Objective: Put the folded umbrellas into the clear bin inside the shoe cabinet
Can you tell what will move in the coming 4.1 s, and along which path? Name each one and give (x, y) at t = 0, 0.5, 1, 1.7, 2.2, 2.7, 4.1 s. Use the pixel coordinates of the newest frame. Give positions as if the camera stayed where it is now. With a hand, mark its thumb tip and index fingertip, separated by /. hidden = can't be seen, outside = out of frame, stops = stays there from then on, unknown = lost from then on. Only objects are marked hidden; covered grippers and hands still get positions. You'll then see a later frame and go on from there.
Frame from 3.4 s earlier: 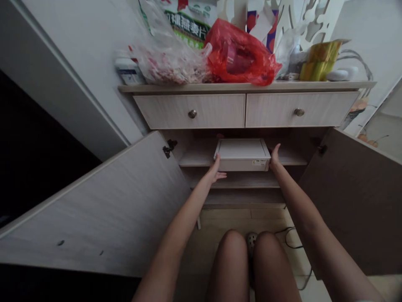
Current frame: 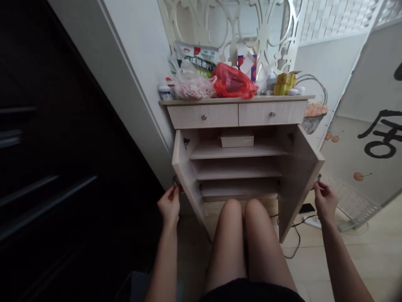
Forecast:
light wood cabinet door: (188, 180) (210, 165) (211, 164) stops
light wood cabinet door: (299, 174) (271, 162) (266, 161) stops
left hand: (177, 188)/(175, 185) (226, 164)/(226, 163) (233, 155)/(233, 154) (235, 150)/(235, 151) stops
right hand: (314, 183)/(314, 183) (257, 163)/(259, 166) (245, 153)/(246, 155) (242, 148)/(243, 150) (242, 147)/(243, 149) (241, 147)/(244, 146) (242, 148)/(242, 149)

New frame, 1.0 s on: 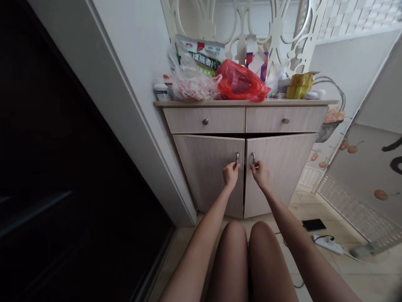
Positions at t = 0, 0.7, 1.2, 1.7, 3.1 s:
left hand: (238, 165)/(238, 165) (240, 160)/(240, 161) stops
right hand: (252, 164)/(253, 167) (248, 158)/(249, 160) (248, 157)/(249, 158) (247, 156)/(250, 155) (248, 157)/(248, 158)

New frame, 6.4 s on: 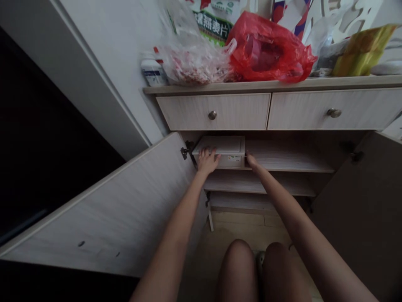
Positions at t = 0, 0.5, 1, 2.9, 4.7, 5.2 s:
light wood cabinet door: (122, 218) (122, 218) (122, 218) (122, 218) (122, 218) (144, 210)
light wood cabinet door: (364, 214) (364, 214) (364, 214) (364, 214) (364, 214) (374, 222)
left hand: (218, 154)/(215, 148) (219, 155)/(215, 148) (219, 154)/(215, 148) (220, 155)/(215, 148) (220, 151)/(214, 141) (72, 279)/(15, 272)

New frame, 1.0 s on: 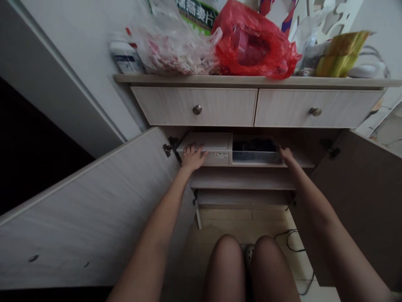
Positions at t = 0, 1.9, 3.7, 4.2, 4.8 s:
light wood cabinet door: (104, 220) (104, 220) (104, 220) (119, 214) (160, 205)
light wood cabinet door: (352, 206) (352, 206) (352, 206) (353, 212) (355, 218)
left hand: (206, 152)/(202, 146) (207, 152)/(202, 145) (207, 149)/(201, 139) outside (93, 269)/(103, 251)

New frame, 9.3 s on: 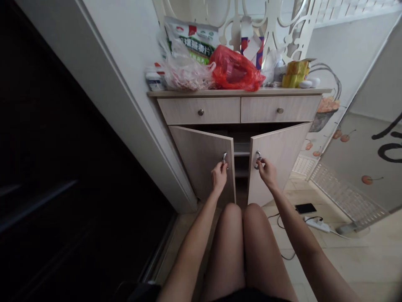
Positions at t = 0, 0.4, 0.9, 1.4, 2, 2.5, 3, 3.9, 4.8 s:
clear plastic bin: hidden (247, 143) (247, 143) (247, 143) (246, 142) (250, 150) (245, 197) hidden (247, 198)
light wood cabinet door: (207, 164) (195, 175) (162, 186) (148, 182) stops
light wood cabinet door: (276, 163) (292, 171) (324, 181) (331, 178) stops
left hand: (225, 165)/(226, 165) (198, 185)/(199, 183) (133, 203)/(135, 201) (199, 182)/(195, 172) (233, 145)/(236, 149) (232, 157)/(234, 159) (222, 213)/(226, 214) unknown
right hand: (258, 160)/(257, 162) (296, 182)/(293, 180) (356, 194)/(348, 192) (314, 174)/(311, 171) (263, 145)/(262, 146) (270, 157)/(270, 159) (275, 206)/(274, 209) (267, 148)/(270, 146) (274, 174)/(269, 169)

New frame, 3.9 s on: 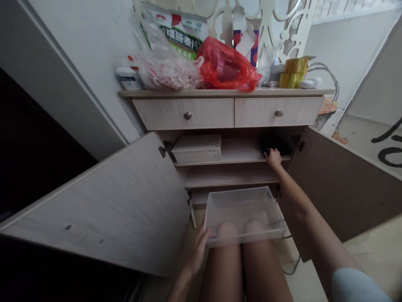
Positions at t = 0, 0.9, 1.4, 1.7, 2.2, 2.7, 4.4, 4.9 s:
blue patterned folded umbrella: hidden (253, 184) (241, 202) stops
dark plaid folded umbrella: hidden hidden hidden hidden (274, 145) (274, 151) (243, 219) (243, 219)
navy folded umbrella: hidden hidden hidden hidden hidden (284, 145) (281, 143) (274, 152)
right hand: (265, 154)/(268, 151) (277, 189)/(270, 181) (264, 204)/(255, 199) (261, 185)/(256, 182) (275, 155)/(276, 152) (283, 160)/(282, 160) (281, 155)/(281, 149) unknown

